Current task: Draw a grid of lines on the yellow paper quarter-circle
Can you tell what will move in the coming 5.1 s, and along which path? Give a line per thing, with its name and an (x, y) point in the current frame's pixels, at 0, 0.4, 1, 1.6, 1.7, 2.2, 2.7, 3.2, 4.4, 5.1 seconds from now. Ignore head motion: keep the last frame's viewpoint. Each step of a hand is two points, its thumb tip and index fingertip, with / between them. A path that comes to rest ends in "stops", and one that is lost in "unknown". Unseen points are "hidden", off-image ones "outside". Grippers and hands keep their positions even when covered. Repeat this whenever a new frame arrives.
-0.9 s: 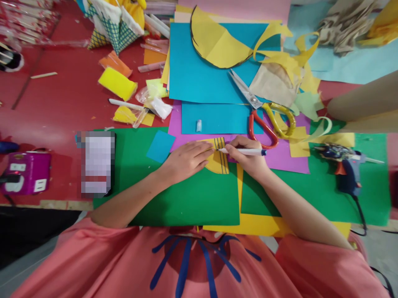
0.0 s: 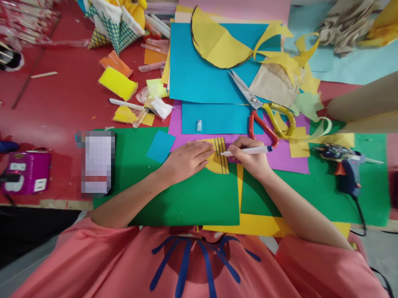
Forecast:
white marker pen with blue end: (247, 151) (244, 152) (241, 154) (245, 153) (247, 153) (245, 157) (242, 158) (241, 160) (248, 149) (242, 150)
left hand: (207, 161)/(215, 152) (206, 157)/(214, 148) (206, 157)/(213, 147) (206, 157)/(213, 147) (205, 156)/(212, 146) (205, 155)/(213, 145) (206, 156)/(214, 146) (206, 155)/(215, 147) (208, 169)/(217, 159) (209, 169)/(215, 159)
right hand: (228, 146)/(233, 155) (226, 148)/(231, 155) (224, 150)/(231, 159) (227, 149)/(231, 157) (228, 148)/(231, 156) (227, 152)/(230, 159) (225, 154)/(230, 161) (224, 158)/(230, 166) (231, 145)/(231, 144) (223, 147)/(223, 147)

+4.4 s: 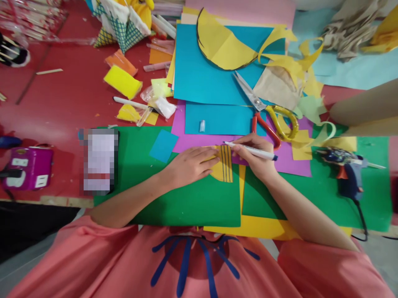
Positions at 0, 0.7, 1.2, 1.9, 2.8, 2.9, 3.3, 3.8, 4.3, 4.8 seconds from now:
yellow paper quarter-circle with lines: (218, 161) (219, 162) (219, 161) (219, 161) (218, 156) (218, 156) (218, 156) (217, 152) stops
white marker pen with blue end: (251, 151) (244, 151) (245, 152) (247, 153) stops
right hand: (234, 146)/(234, 145) (226, 148)/(225, 148) (227, 148)/(227, 148) (229, 148)/(231, 153) (225, 151)/(226, 154) (226, 151)/(227, 155) (229, 150)/(231, 156) (226, 150)/(228, 154) (228, 154)/(233, 160) (228, 151)/(229, 155)

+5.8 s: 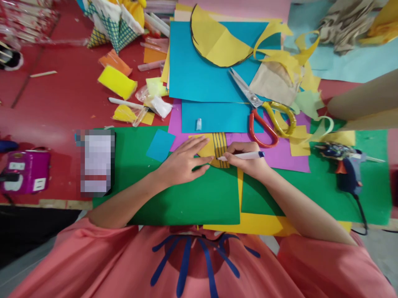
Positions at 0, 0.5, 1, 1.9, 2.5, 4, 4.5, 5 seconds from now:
yellow paper quarter-circle with lines: (213, 148) (213, 148) (213, 148) (221, 159) (220, 161) (219, 157) stops
white marker pen with blue end: (241, 156) (241, 159) (246, 155) (247, 148) (243, 148) (247, 150) (243, 150) (243, 151)
right hand: (224, 155)/(231, 162) (223, 159)/(230, 166) (226, 156)/(231, 163) (229, 142)/(228, 144) (226, 144)/(225, 146) (229, 144)/(229, 148) (226, 146)/(226, 149) (225, 148)/(228, 154)

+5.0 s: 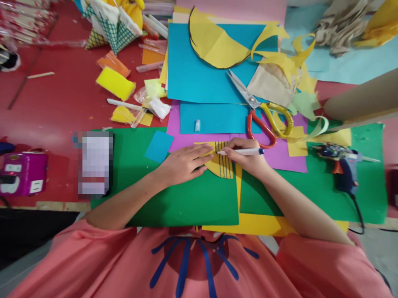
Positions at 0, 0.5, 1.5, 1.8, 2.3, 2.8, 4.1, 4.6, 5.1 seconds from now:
yellow paper quarter-circle with lines: (218, 158) (216, 153) (215, 150) (215, 150) (216, 150) (216, 150) (215, 150) (217, 151) (221, 163)
white marker pen with blue end: (241, 151) (240, 151) (243, 152) (239, 152) (241, 155) (242, 157) (240, 161) (252, 149) (242, 150)
left hand: (205, 166)/(214, 157) (204, 163)/(213, 152) (204, 162)/(212, 150) (205, 163)/(212, 151) (204, 163)/(212, 152) (204, 167)/(212, 159) (204, 167)/(213, 160) (204, 168)/(213, 162) (207, 176)/(216, 168)
right hand: (223, 149)/(226, 154) (223, 147)/(224, 150) (226, 147)/(227, 152) (222, 149)/(223, 152) (223, 152)/(226, 158) (224, 153)/(228, 160) (222, 160)/(229, 169) (233, 146)/(233, 152) (226, 145)/(224, 148)

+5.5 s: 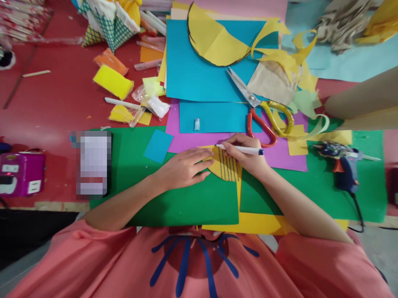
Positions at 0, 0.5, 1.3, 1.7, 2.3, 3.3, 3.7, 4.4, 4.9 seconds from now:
yellow paper quarter-circle with lines: (220, 162) (220, 162) (220, 162) (220, 154) (219, 155) (219, 151) stops
right hand: (224, 144)/(223, 147) (224, 145)/(224, 148) (224, 146)/(226, 152) (227, 144)/(226, 148) (222, 145)/(223, 150) (222, 147)/(224, 152) (223, 148)/(226, 155) (225, 149)/(229, 157) (223, 154)/(232, 163)

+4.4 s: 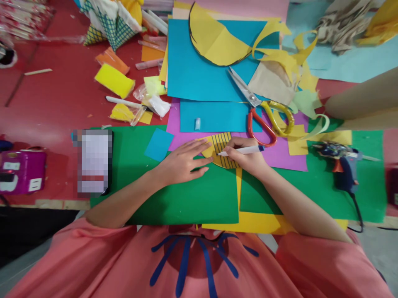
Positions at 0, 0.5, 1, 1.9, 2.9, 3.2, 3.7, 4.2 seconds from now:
yellow paper quarter-circle with lines: (220, 150) (220, 150) (220, 150) (224, 161) stops
left hand: (206, 168)/(212, 161) (206, 168)/(211, 161) (206, 167)/(212, 161) (209, 176)/(217, 165) (209, 172)/(214, 162) (208, 172)/(214, 162) (208, 169)/(214, 161) (207, 168)/(213, 160)
right hand: (225, 148)/(230, 156) (224, 154)/(232, 162) (225, 156)/(233, 164) (227, 142)/(225, 146) (226, 142)/(226, 149) stops

